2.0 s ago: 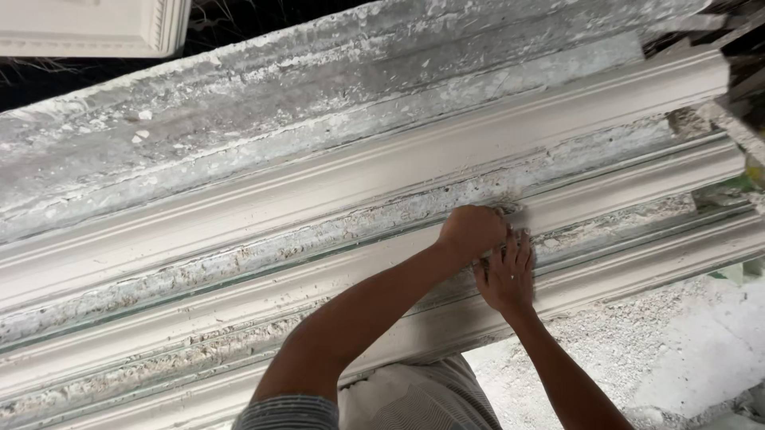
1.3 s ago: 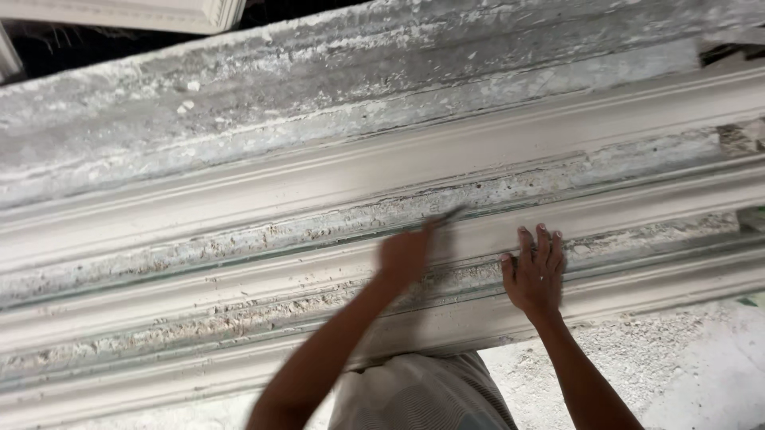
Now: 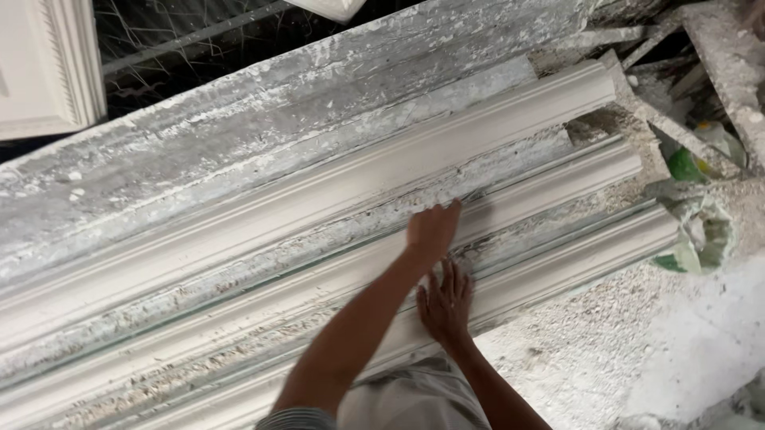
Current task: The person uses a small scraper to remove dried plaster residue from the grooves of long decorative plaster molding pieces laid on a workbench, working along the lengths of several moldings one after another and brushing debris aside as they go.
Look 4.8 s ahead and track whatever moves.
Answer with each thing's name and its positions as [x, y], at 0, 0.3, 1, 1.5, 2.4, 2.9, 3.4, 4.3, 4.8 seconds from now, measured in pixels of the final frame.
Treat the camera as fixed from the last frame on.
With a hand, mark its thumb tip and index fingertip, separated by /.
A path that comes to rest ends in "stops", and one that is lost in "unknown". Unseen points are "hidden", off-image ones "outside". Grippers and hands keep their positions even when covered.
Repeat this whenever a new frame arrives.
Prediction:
small scraper with purple handle: [459, 203] [345, 245] [455, 216] [456, 214] [436, 224] [454, 218] [474, 214] [463, 196] [471, 194]
left hand: [447, 218]/[455, 198] [335, 259]/[339, 245] [430, 240]/[454, 217] [428, 235]/[445, 218] [411, 245]/[432, 228] [440, 236]/[460, 220] [462, 236]/[477, 215] [458, 210]/[462, 195] [454, 206]/[455, 196]
right hand: [424, 289]/[432, 267] [527, 233]/[538, 211] [548, 215]/[564, 192] [546, 221]/[563, 194] [548, 218]/[563, 193] [546, 221]/[564, 194] stops

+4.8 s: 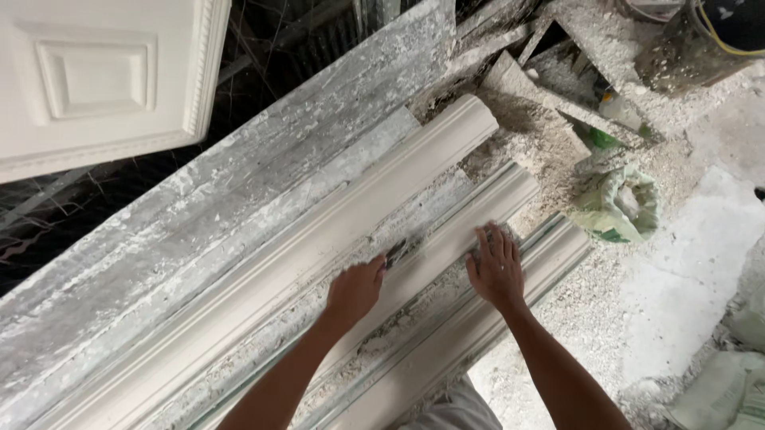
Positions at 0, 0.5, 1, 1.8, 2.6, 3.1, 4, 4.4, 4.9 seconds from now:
small scraper with purple handle: [392, 253] [411, 236] [409, 235] [387, 259] outside outside [461, 377] [464, 427] [406, 325]
left hand: [378, 272]/[379, 259] [399, 252]/[399, 243] [404, 249]/[403, 240] [384, 277]/[375, 265] outside outside [487, 380]/[460, 384] [491, 426]/outside [423, 345]/[400, 337]
right hand: [471, 254]/[480, 226] [469, 255]/[479, 229] [468, 255]/[477, 228] [466, 256]/[460, 237] [392, 359]/[382, 362] [415, 389]/[408, 384] [427, 296]/[431, 297] [446, 316]/[440, 319] [519, 214]/[512, 207]

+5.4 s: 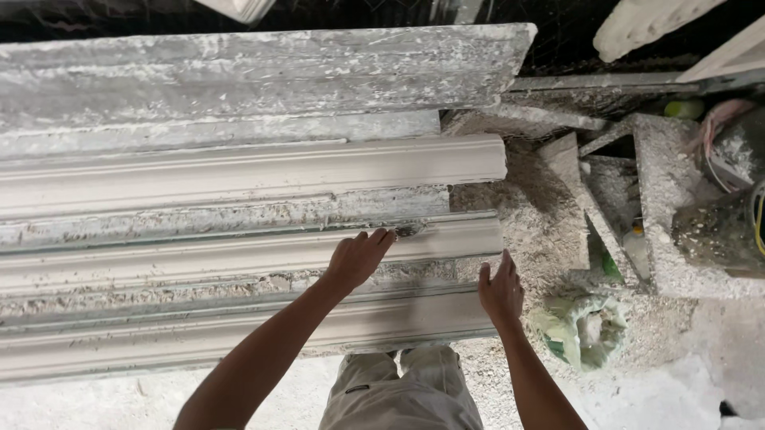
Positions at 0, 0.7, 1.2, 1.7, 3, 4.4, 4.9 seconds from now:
small scraper with purple handle: [398, 232] [378, 234] [383, 233] [435, 231] [447, 222] outside outside
left hand: [376, 250]/[389, 231] [358, 240]/[377, 226] [355, 242]/[377, 228] [418, 236]/[419, 232] [420, 231]/[419, 223] outside outside
right hand: [485, 266]/[509, 251] [476, 264]/[498, 253] [474, 268]/[500, 256] [475, 266]/[500, 254] [477, 266]/[503, 254] [353, 300]/[349, 294] [176, 423]/[183, 418]

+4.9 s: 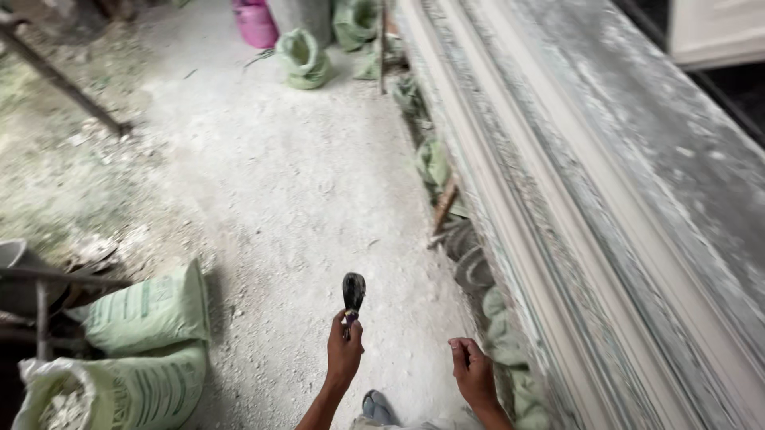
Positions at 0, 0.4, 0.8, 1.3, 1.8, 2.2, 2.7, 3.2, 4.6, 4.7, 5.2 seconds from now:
small scraper with purple handle: [351, 306] [347, 288] [361, 224] [354, 149] [368, 101] [396, 77] [414, 69] [441, 53] [455, 73] [446, 63] [449, 60]
left hand: [358, 322]/[352, 311] [355, 300]/[347, 295] [371, 236]/[363, 233] [357, 149]/[359, 157] [370, 94]/[374, 106] [396, 72]/[398, 85] [412, 56]/[411, 71] [433, 18]/[438, 14] [438, 70]/[446, 66] [439, 63]/[445, 57] [438, 61]/[440, 56]
right hand: [455, 345]/[451, 346] [431, 270]/[428, 273] [429, 204]/[427, 210] [402, 144]/[401, 152] [383, 118]/[383, 115] [400, 89]/[399, 78] [413, 83]/[420, 74] [438, 54]/[447, 57] [450, 67]/[453, 70] [446, 61]/[450, 64] [445, 53]/[449, 57]

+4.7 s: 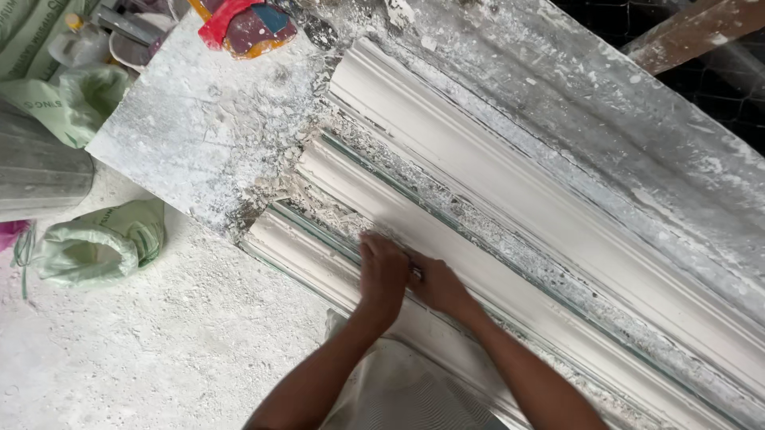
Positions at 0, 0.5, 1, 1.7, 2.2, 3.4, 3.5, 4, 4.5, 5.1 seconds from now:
small scraper with purple handle: [412, 270] [413, 262] [421, 269] [363, 257] [380, 238] [424, 253] [402, 236] [440, 266] [484, 297] [528, 319]
left hand: [401, 274]/[396, 250] [391, 266]/[382, 246] [399, 270]/[390, 241] [374, 268]/[378, 272] [365, 244]/[363, 235] [398, 247]/[416, 245] [377, 231]/[396, 228] [413, 256]/[438, 259] [468, 294]/[482, 292] [506, 315]/[517, 316]
right hand: [416, 277]/[411, 255] [406, 267]/[403, 247] [422, 282]/[418, 256] [369, 297]/[373, 254] [527, 352]/[519, 349] [547, 370]/[565, 365] [546, 370]/[566, 365] [546, 369]/[565, 365] [545, 368]/[566, 365] [543, 363]/[574, 367]

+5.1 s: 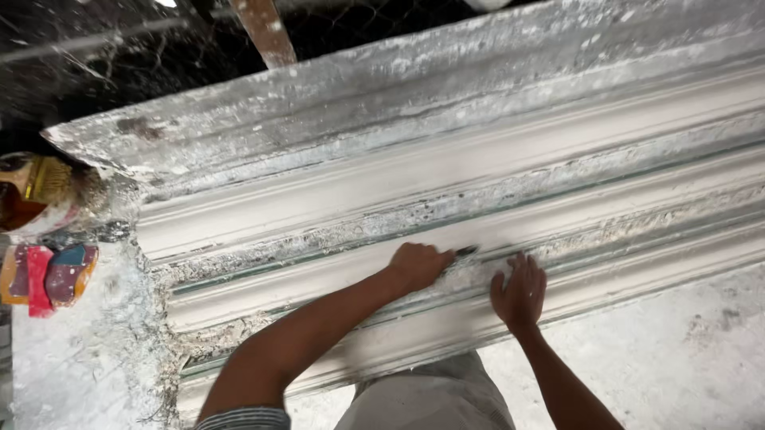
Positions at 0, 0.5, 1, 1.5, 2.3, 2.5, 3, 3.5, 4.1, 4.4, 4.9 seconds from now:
small scraper with purple handle: [458, 253] [453, 251] [461, 247] [371, 278] [503, 243] [499, 244] [551, 231] [559, 228] [418, 284] [524, 257] [528, 260]
left hand: [441, 267]/[451, 259] [430, 254]/[424, 252] [447, 245]/[446, 245] [367, 287]/[373, 273] [482, 253]/[488, 248] [479, 256]/[489, 244] [534, 243]/[541, 232] [542, 237]/[548, 226] [382, 300]/[416, 279] [496, 275]/[519, 257] [515, 271]/[528, 251]
right hand: [499, 272]/[520, 251] [479, 276]/[500, 257] [591, 237]/[607, 220] [595, 239]/[608, 221] [599, 241]/[605, 229] [600, 241]/[605, 229] [600, 242]/[609, 227] [599, 240]/[613, 225] [600, 242]/[605, 231] [599, 241]/[603, 230] [595, 246]/[593, 242]

